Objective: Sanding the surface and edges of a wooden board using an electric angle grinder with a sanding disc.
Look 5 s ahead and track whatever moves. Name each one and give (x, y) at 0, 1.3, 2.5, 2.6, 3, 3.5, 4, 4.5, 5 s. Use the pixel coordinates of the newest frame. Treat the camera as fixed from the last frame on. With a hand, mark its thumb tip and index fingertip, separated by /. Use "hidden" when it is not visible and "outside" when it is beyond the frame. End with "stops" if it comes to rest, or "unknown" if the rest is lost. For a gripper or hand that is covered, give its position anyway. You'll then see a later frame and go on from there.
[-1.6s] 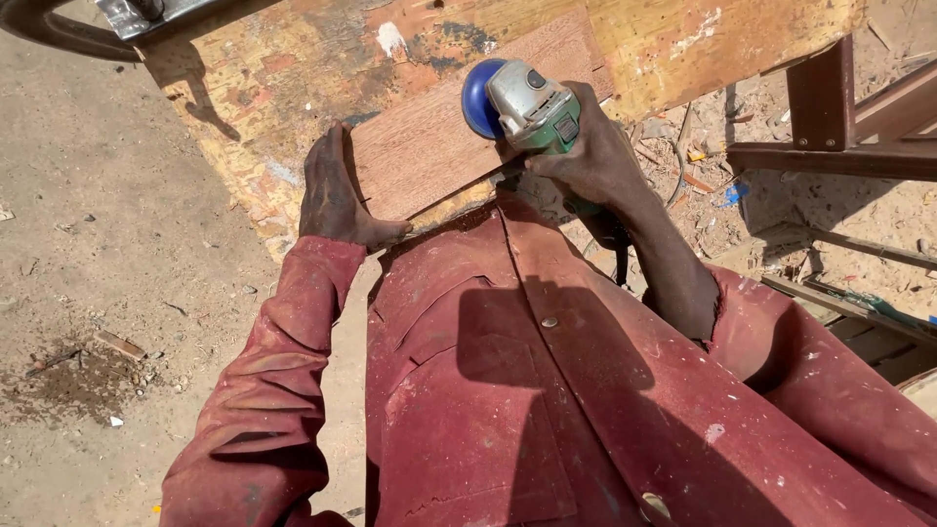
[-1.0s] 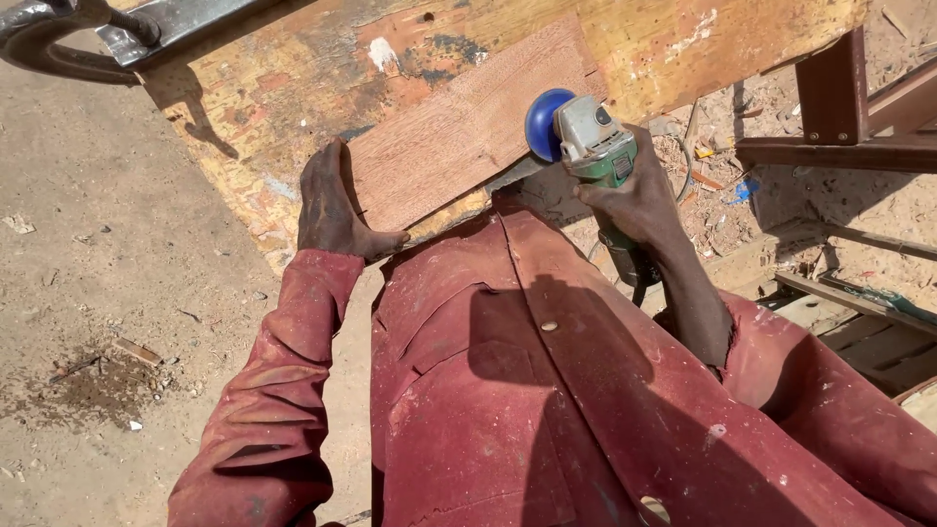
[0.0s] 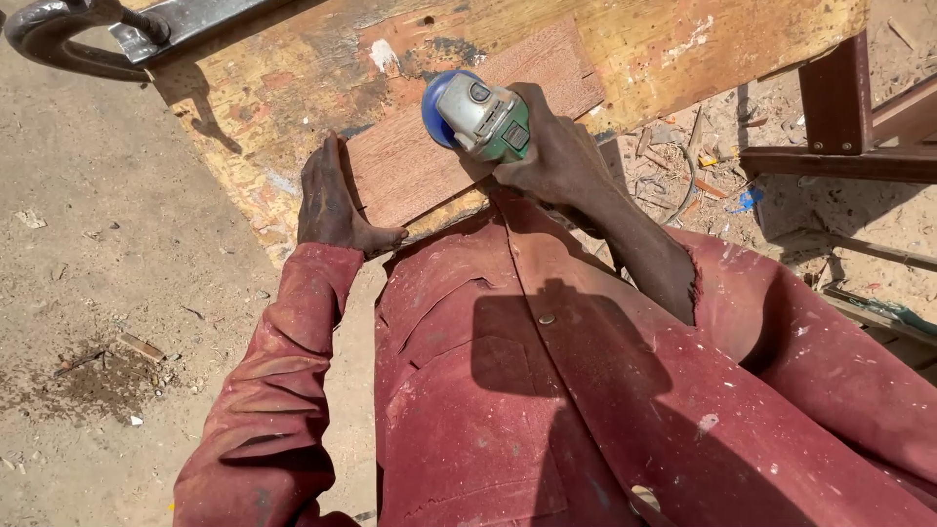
green angle grinder with blue disc: (490, 123) (628, 115) (582, 161) (652, 104) (590, 127) (618, 69) (502, 185) (527, 110) (512, 104)
thin curved wooden board: (447, 143) (487, 163) (487, 175) (495, 174) (449, 200) (436, 194) (397, 163) (375, 154) (388, 164)
left hand: (401, 232)/(329, 137) (440, 295)/(445, 239) (442, 301)/(428, 236) (451, 307)/(423, 237) (364, 292)/(421, 303) (306, 264)/(382, 266) (303, 228)/(284, 224) (283, 199)/(263, 188) (295, 196)/(269, 193)
right hand: (501, 171)/(506, 97) (628, 181)/(647, 80) (608, 223)/(594, 123) (667, 164)/(670, 79) (600, 199)/(608, 89) (599, 124)/(635, 51) (516, 233)/(519, 161) (532, 165)/(546, 87) (518, 160)/(532, 80)

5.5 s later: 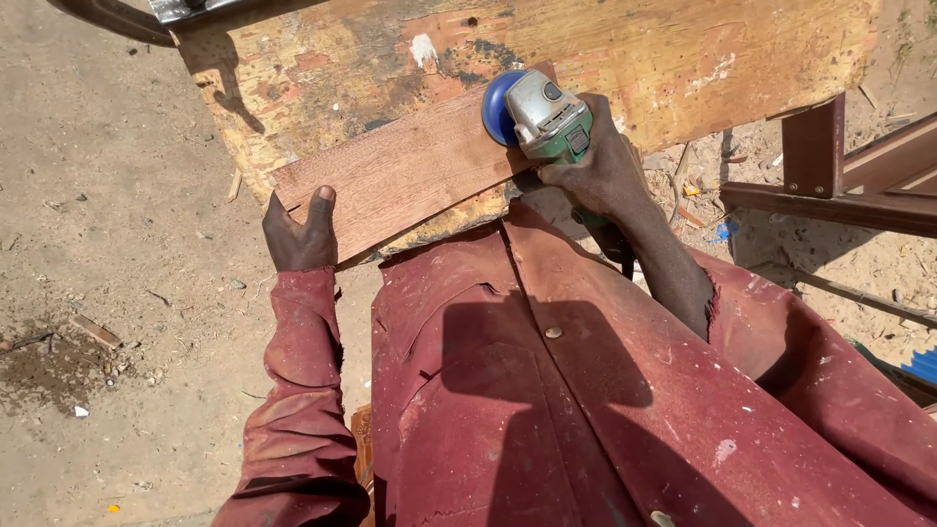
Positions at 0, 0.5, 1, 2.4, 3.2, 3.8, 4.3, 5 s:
green angle grinder with blue disc: (550, 122) (573, 111) (538, 193) (583, 104) (587, 178) (644, 162) (707, 123) (715, 194)
thin curved wooden board: (417, 161) (415, 162) (428, 159) (425, 154) (438, 155) (442, 138) (434, 136) (405, 99)
left hand: (325, 187)/(278, 183) (318, 190)/(299, 181) (325, 186)/(307, 179) (324, 177)/(308, 197) (341, 188)/(281, 159) (319, 184)/(292, 169) (310, 176)/(294, 168) (143, 136)/(216, 157)
right hand: (544, 174)/(571, 108) (563, 161)/(595, 95) (537, 237)/(559, 167) (569, 154)/(606, 93) (574, 232)/(607, 168) (622, 215)/(663, 137) (676, 175)/(733, 105) (676, 223)/(738, 172)

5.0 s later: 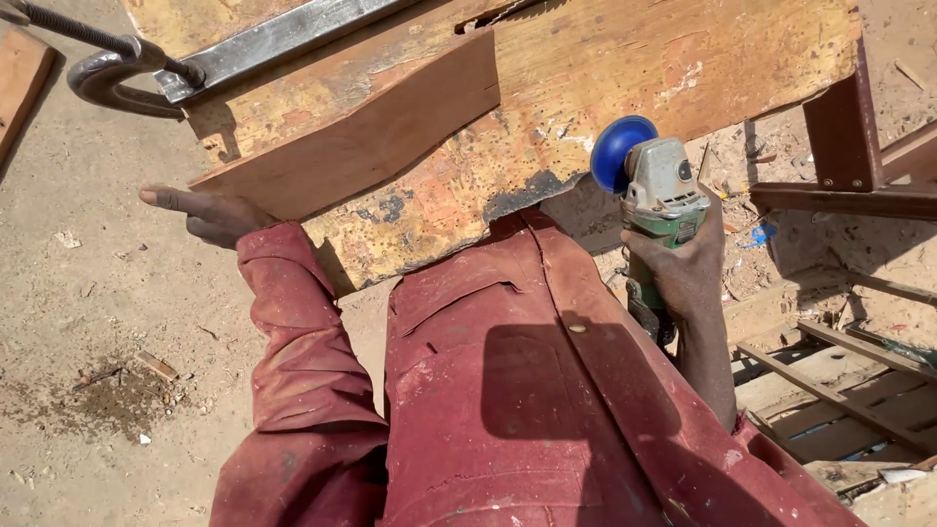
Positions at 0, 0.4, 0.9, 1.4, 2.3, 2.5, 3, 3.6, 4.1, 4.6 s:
green angle grinder with blue disc: (663, 205) (646, 209) (634, 190) (647, 226) (590, 179) (501, 207) (515, 185) (502, 152) (486, 145) (523, 181)
thin curved wooden board: (366, 143) (147, 304) (158, 187) stops
thin curved wooden board: hidden hidden hidden outside (459, 184) (450, 188) (448, 173) (433, 179) (431, 176) (441, 174)
left hand: (143, 195)/(211, 206) (169, 408)/(202, 401) (48, 254)/(64, 265) outside (386, 274)/(350, 168) (378, 269)/(330, 174) (371, 227)/(336, 170) (374, 266)/(326, 185) (376, 267)/(325, 185) (381, 256)/(323, 181)
right hand: (626, 235)/(686, 182) (608, 225)/(658, 191) (593, 206)/(649, 179) (600, 233)/(664, 225) (569, 226)/(615, 169) (501, 247)/(520, 173) (504, 232)/(538, 169) (496, 200)/(520, 136) (484, 192)/(504, 130) (517, 220)/(543, 164)

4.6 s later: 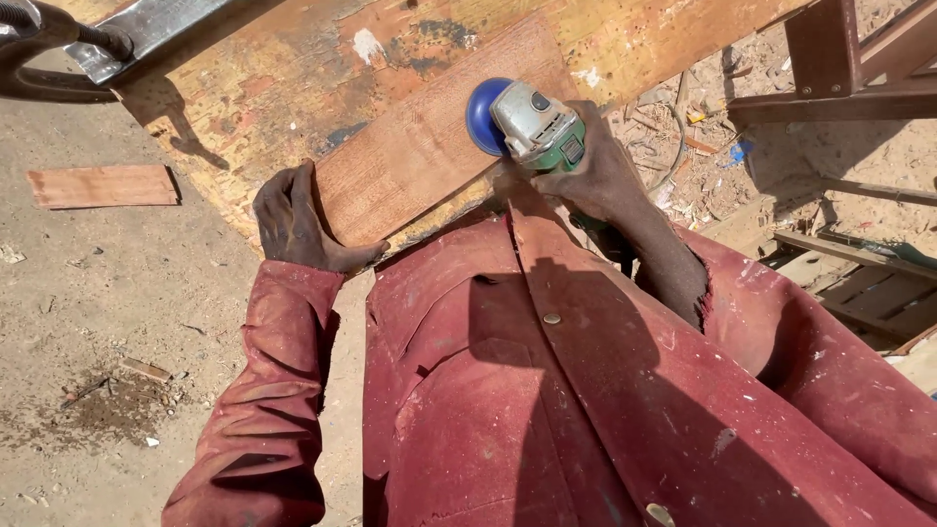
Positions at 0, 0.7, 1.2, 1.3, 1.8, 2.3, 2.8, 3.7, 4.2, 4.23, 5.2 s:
green angle grinder with blue disc: (542, 132) (619, 121) (616, 88) (563, 108) (534, 101) (570, 51) (599, 93) (625, 126) (543, 126) (548, 123) (449, 102)
thin curved wooden board: (444, 135) (443, 127) (443, 123) (442, 126) (430, 130) (430, 134) (443, 129) (435, 166) (392, 153) (392, 154) (383, 168)
left hand: (390, 237)/(311, 161) (393, 237)/(312, 163) (387, 241)/(311, 160) (387, 241)/(311, 163) (371, 252)/(299, 174) (371, 251)/(302, 171) (386, 258)/(312, 167) (383, 272)/(353, 241) (286, 224)/(276, 220) (286, 222)/(277, 226) (281, 216)/(278, 233)
right hand: (540, 178)/(561, 109) (602, 170)/(634, 113) (594, 139)/(631, 76) (549, 162)/(582, 94) (523, 159)/(552, 86) (554, 105)/(586, 43) (580, 150)/(617, 88) (604, 179)/(643, 108) (540, 179)/(565, 104) (538, 179)/(564, 104) (458, 158)/(472, 87)

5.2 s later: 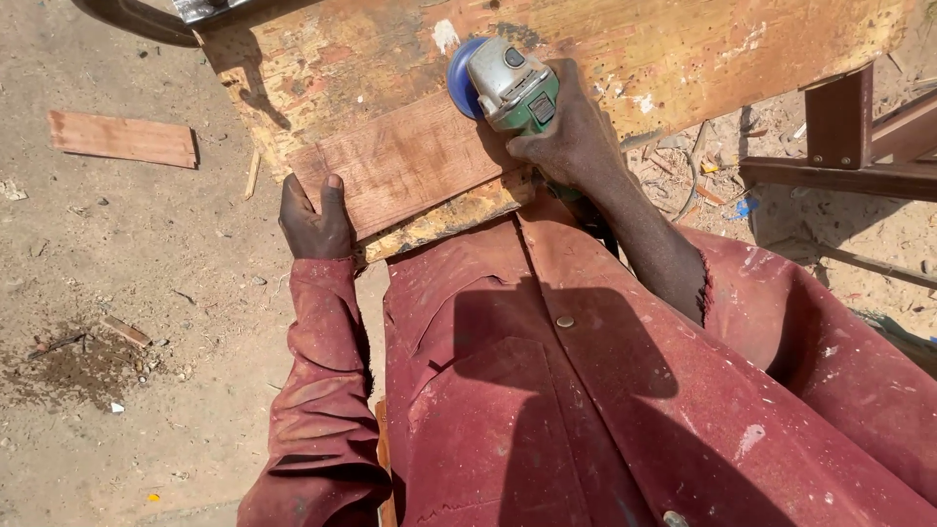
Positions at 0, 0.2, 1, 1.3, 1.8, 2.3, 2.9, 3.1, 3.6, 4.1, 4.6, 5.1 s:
green angle grinder with blue disc: (517, 91) (531, 90) (532, 161) (569, 151) (623, 149) (617, 135) (629, 111) (620, 60) (526, 162) (504, 148) (493, 134) (509, 112)
thin curved wooden board: (436, 146) (434, 145) (450, 135) (447, 132) (444, 132) (452, 130) (447, 134) (448, 137) (457, 133) (443, 138) (443, 140) (444, 146)
left hand: (331, 175)/(321, 194) (327, 173)/(317, 194) (334, 167)/(326, 171) (333, 170)/(324, 172) (332, 174)/(322, 177) (336, 168)/(320, 198) (334, 177)/(323, 180) (332, 179)/(321, 182) (333, 170)/(325, 172) (319, 183)/(330, 203) stops
right hand: (515, 146)/(541, 80) (530, 149)/(554, 72) (539, 212)/(559, 146) (558, 205)/(591, 139) (606, 197)/(643, 141) (599, 187)/(641, 125) (608, 161)/(646, 102) (599, 116)/(642, 53) (535, 213)/(552, 145) (504, 203)/(529, 131) (499, 193)/(517, 120) (509, 169)/(531, 98)

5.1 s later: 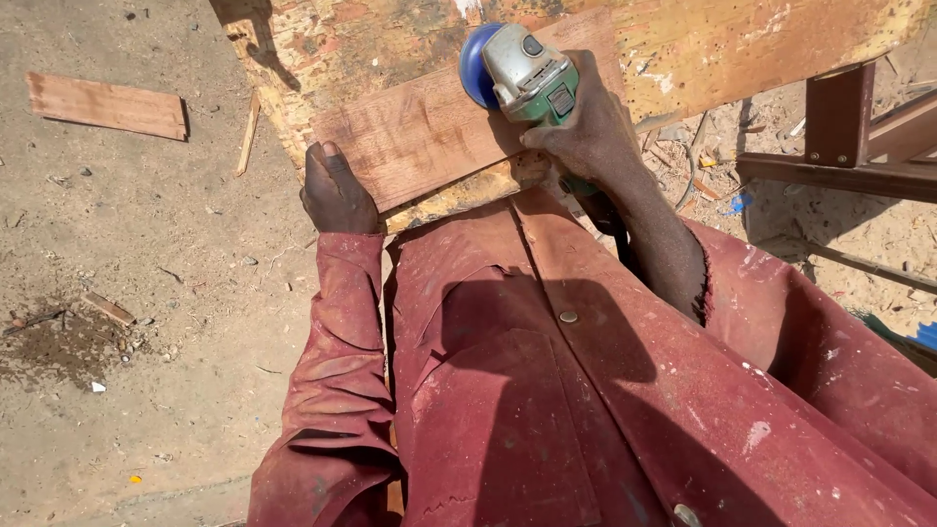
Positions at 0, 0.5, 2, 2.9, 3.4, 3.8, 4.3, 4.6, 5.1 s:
green angle grinder with blue disc: (533, 79) (549, 130) (645, 98) (809, 208) (769, 178) (590, 169) (745, 95) (583, 138) (620, 96)
thin curved wooden board: (461, 114) (468, 111) (474, 96) (510, 33) (470, 22) (491, 89) (485, 95) (497, 78) (484, 80)
left hand: (325, 149)/(339, 172) (326, 148)/(339, 149) (334, 141)/(341, 170) (307, 67)/(320, 76) (267, 42)/(268, 31) (298, 151)/(321, 156) (309, 165)/(333, 161) (302, 141)/(335, 145) (282, 120)/(314, 138)
right hand: (530, 140)/(557, 65) (546, 186)/(573, 117) (624, 154)/(667, 87) (769, 214)/(825, 192) (724, 212)/(797, 154) (603, 237)/(613, 128) (702, 145)/(761, 71) (580, 206)/(616, 97) (602, 165)/(654, 55)

